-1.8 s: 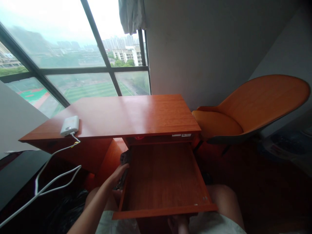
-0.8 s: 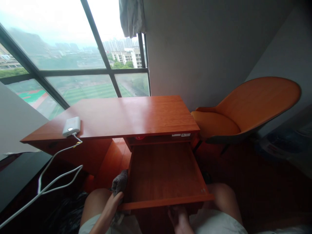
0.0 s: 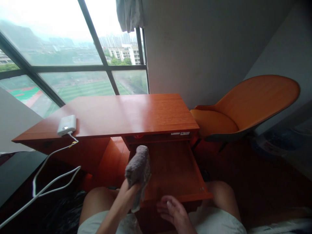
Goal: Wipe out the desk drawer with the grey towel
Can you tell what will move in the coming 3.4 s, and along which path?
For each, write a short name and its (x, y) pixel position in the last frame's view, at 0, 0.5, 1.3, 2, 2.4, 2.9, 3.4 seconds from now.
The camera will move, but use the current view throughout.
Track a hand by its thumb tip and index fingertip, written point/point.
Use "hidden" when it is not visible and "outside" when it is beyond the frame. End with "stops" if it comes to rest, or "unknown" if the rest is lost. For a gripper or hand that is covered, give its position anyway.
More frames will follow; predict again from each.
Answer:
grey patterned towel: (138, 172) (207, 176) (198, 152) (207, 174) (199, 158) (195, 156) (192, 153)
left hand: (141, 184)/(144, 179) (194, 224)/(200, 197) (154, 206)/(158, 202) (153, 207)/(157, 202) stops
right hand: (169, 204)/(164, 200) (224, 176)/(217, 170) (192, 149)/(189, 149) (204, 183)/(203, 187) (205, 153)/(195, 156) (198, 154)/(193, 153) (189, 148)/(188, 147)

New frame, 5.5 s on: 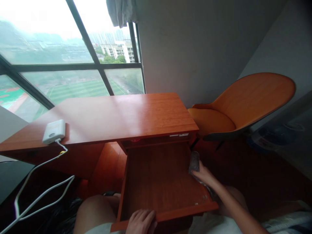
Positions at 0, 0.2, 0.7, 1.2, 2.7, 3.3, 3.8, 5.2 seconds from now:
grey patterned towel: (195, 164) (195, 163) (194, 161) (201, 180) (206, 180) (139, 189) (170, 184) (199, 175)
wooden desk drawer: hidden hidden (158, 182) (158, 182) (161, 167) (162, 168) (162, 167) (160, 166)

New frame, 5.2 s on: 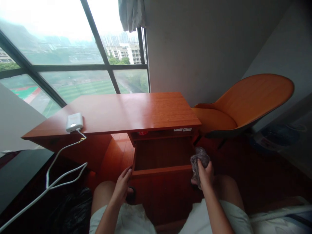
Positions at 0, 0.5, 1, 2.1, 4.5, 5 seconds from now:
grey patterned towel: (200, 165) hidden hidden (187, 164) (194, 163) (147, 170)
left hand: (131, 170)/(132, 166) (131, 169)/(132, 165) (132, 166)/(133, 163) (132, 160)/(135, 159) (133, 162)/(136, 162) (133, 162)/(137, 164)

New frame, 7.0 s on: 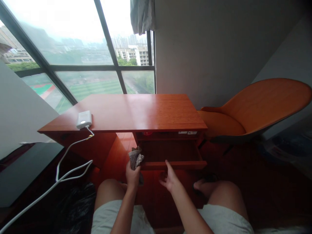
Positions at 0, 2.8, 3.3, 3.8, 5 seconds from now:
grey patterned towel: (136, 160) hidden hidden (129, 165) (142, 148)
wooden desk drawer: (170, 155) (168, 157) (170, 156) (171, 157) (170, 171)
right hand: (166, 162)/(160, 169) (170, 160)/(176, 163) (172, 164)/(178, 169) (179, 170)/(176, 165) (186, 204)/(184, 196)

